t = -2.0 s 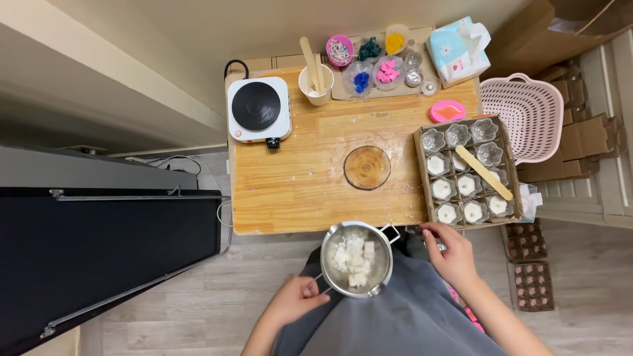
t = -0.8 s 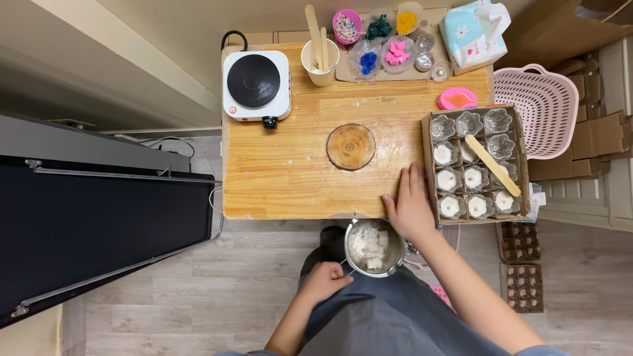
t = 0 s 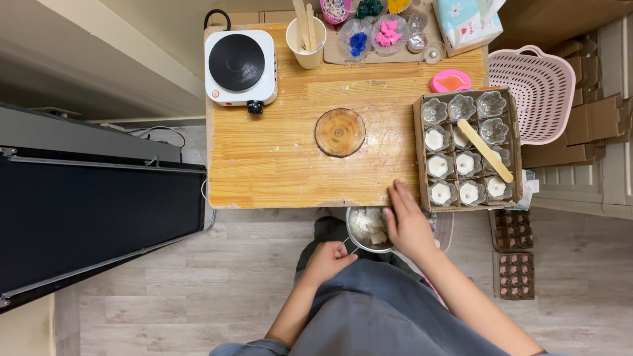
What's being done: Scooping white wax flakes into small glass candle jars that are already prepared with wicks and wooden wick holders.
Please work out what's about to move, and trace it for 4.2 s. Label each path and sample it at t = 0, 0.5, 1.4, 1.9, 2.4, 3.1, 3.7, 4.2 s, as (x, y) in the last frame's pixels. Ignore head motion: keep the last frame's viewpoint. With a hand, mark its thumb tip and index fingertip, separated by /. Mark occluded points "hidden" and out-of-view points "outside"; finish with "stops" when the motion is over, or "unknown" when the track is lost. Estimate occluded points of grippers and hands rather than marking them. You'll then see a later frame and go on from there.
steel melting pot with wire handle: (373, 226) (373, 223) (364, 219) (369, 220) (362, 242) (357, 184) (342, 121) (338, 117)
left hand: (356, 257)/(341, 261) (357, 255)/(343, 260) (350, 251)/(336, 257) (352, 255)/(339, 261) (347, 284)/(334, 290) (335, 236)/(320, 242) (324, 175)/(309, 183) (322, 170)/(308, 178)
right hand: (386, 210)/(392, 187) (392, 213)/(400, 189) (370, 228)/(366, 208) (378, 229)/(368, 219) (367, 244)/(365, 237) (362, 203)/(357, 196) (338, 135)/(334, 130) (354, 121)/(354, 119)

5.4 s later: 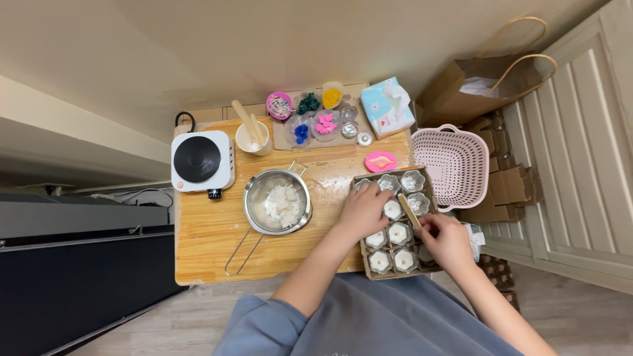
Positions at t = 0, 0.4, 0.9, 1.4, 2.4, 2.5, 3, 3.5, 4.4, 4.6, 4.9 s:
flat wooden stick: (411, 217) (428, 221) (438, 211) (384, 202) (310, 232) (310, 237) (301, 247) (307, 234) (303, 237) (303, 234) (299, 233)
small glass candle jar with white wax: (393, 210) (393, 211) (399, 209) (319, 214) (263, 211) (264, 213) (272, 218) (275, 209) (276, 209) (273, 208) (269, 210)
left hand: (384, 218)/(389, 197) (381, 220)/(390, 204) (396, 226)/(400, 198) (348, 225)/(334, 195) (289, 214)/(289, 197) (288, 215)/(290, 200) (290, 219)/(293, 204) (292, 214)/(295, 199) (293, 215)/(291, 198) (291, 216)/(290, 198) (277, 212)/(289, 199)
right hand: (420, 230)/(423, 220) (432, 223)/(433, 220) (441, 211)/(431, 206) (389, 204)/(382, 202) (319, 239)/(319, 255) (320, 242)/(321, 261) (309, 251)/(312, 265) (314, 234)/(320, 249) (307, 231)/(311, 248) stops

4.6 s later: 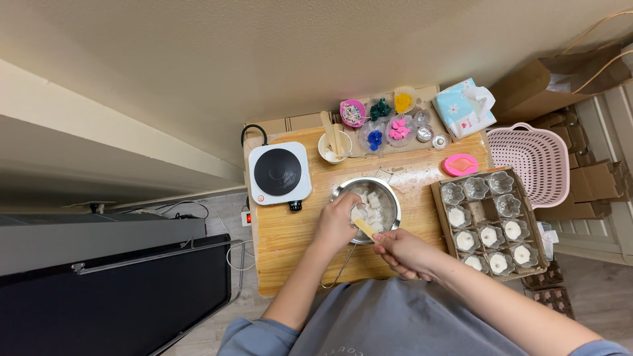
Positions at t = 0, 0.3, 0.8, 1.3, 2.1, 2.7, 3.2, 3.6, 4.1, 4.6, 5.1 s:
flat wooden stick: (377, 238) (375, 237) (374, 244) (377, 245) (375, 245) (373, 243) (380, 222) (389, 222) (385, 211) (378, 211) (385, 219)
small glass candle jar with white wax: (357, 214) (356, 215) (357, 221) (357, 218) (356, 215) (356, 214) (350, 207) (352, 204) (354, 206) (361, 206) (354, 198)
left hand: (359, 220)/(358, 201) (345, 217)/(359, 203) (347, 222)/(360, 210) (350, 219)/(361, 208) (350, 219)/(356, 204) (352, 217)/(349, 206) (339, 212)/(342, 197) (364, 218)/(358, 193) (346, 211)/(361, 193) (359, 203)/(369, 195) (353, 202)/(353, 181)
right hand: (375, 234)/(384, 251) (372, 236)/(386, 251) (371, 239)/(383, 255) (371, 236)/(383, 252) (369, 233)/(378, 251) (367, 224)/(373, 238) (379, 224)/(369, 234) (404, 230)/(399, 229) (386, 218)/(390, 211) (379, 217)/(391, 219) (388, 224)/(399, 222)

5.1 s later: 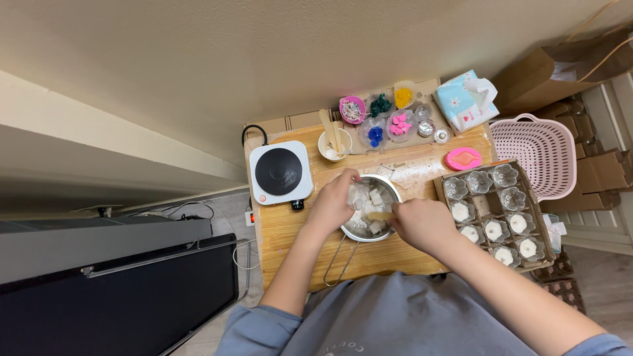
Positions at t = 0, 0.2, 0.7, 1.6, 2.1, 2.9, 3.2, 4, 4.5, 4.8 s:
flat wooden stick: (389, 217) (389, 219) (403, 199) (390, 215) (387, 215) (379, 207) (378, 206) (377, 204) (377, 203) (398, 218)
small glass candle jar with white wax: (357, 196) (352, 195) (353, 202) (363, 209) (363, 215) (366, 212) (367, 210) (367, 211) (363, 203) (365, 204)
left hand: (356, 201)/(356, 179) (363, 207)/(350, 181) (370, 214)/(362, 191) (367, 215)/(367, 194) (360, 219)/(368, 203) (352, 215)/(367, 207) (353, 213)/(368, 206) (353, 214)/(367, 210) (352, 204)/(362, 196) (354, 203)/(364, 195)
right hand: (392, 222)/(403, 219) (392, 222)/(401, 214) (410, 205)/(415, 212) (396, 221)/(407, 226) (386, 220)/(398, 226) (397, 213)/(398, 207) (394, 211)/(397, 205) (388, 210)/(391, 204) (379, 204)/(391, 209) (375, 209)/(394, 226)

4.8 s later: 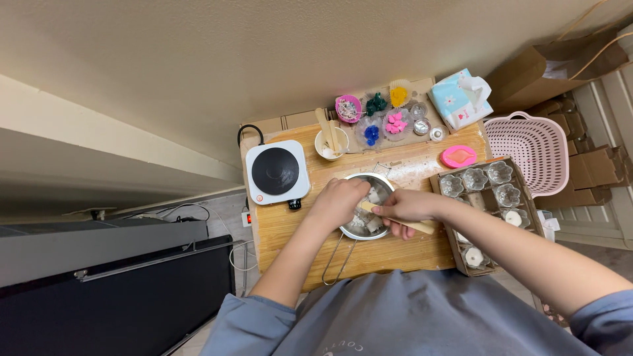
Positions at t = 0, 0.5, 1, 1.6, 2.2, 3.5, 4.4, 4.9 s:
flat wooden stick: (396, 218) (376, 221) (389, 216) (401, 206) (390, 208) (380, 194) (389, 218) (382, 217)
small glass candle jar with white wax: (362, 204) (360, 203) (358, 203) (354, 205) (363, 208) (354, 207) (369, 232) (366, 233)
left hand: (351, 202)/(361, 195) (365, 206)/(363, 203) (344, 205)/(354, 194) (369, 222)/(360, 193) (378, 220)/(368, 198) (363, 219)/(355, 194) (373, 244)/(371, 219) (369, 247)/(369, 224)
right hand: (373, 209)/(392, 225) (370, 216)/(384, 232) (389, 221)/(395, 226) (403, 212)/(412, 212) (413, 221)/(412, 216) (392, 197)/(411, 193) (396, 223)/(405, 216) (391, 219)/(393, 215)

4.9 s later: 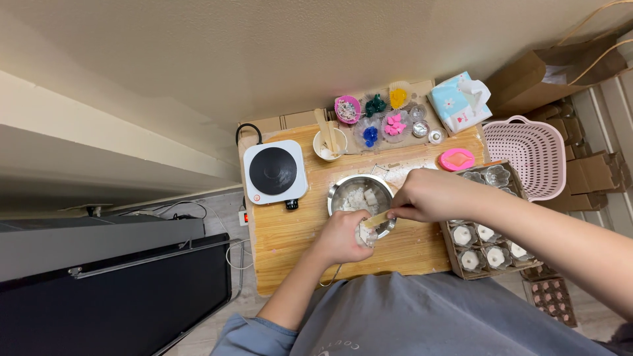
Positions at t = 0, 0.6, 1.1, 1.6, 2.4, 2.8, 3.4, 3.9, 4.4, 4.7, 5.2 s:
flat wooden stick: (384, 217) (383, 213) (389, 224) (380, 205) (396, 206) (396, 213) (396, 207) (385, 222) (403, 207) (393, 210) (381, 206)
small glass candle jar with white wax: (367, 232) (365, 228) (376, 242) (365, 214) (358, 203) (355, 205) (355, 205) (362, 206) (353, 201) (353, 202) (362, 204)
left hand: (370, 246)/(370, 223) (371, 240)/(367, 217) (377, 256)/(375, 239) (361, 224)/(359, 206) (352, 214)/(353, 190) (353, 219)/(355, 193) (354, 218)/(359, 192) (357, 220)/(365, 196) (352, 212)/(359, 190) (351, 210)/(360, 189) (353, 211)/(371, 192)
right hand: (393, 218)/(394, 215) (389, 217)/(390, 213) (393, 228)/(394, 221) (383, 208)/(390, 204) (406, 212)/(412, 210) (409, 223)/(411, 219) (410, 215)/(409, 207) (389, 223)/(387, 210) (408, 217)/(412, 209) (404, 219)/(407, 216) (386, 214)/(401, 216)

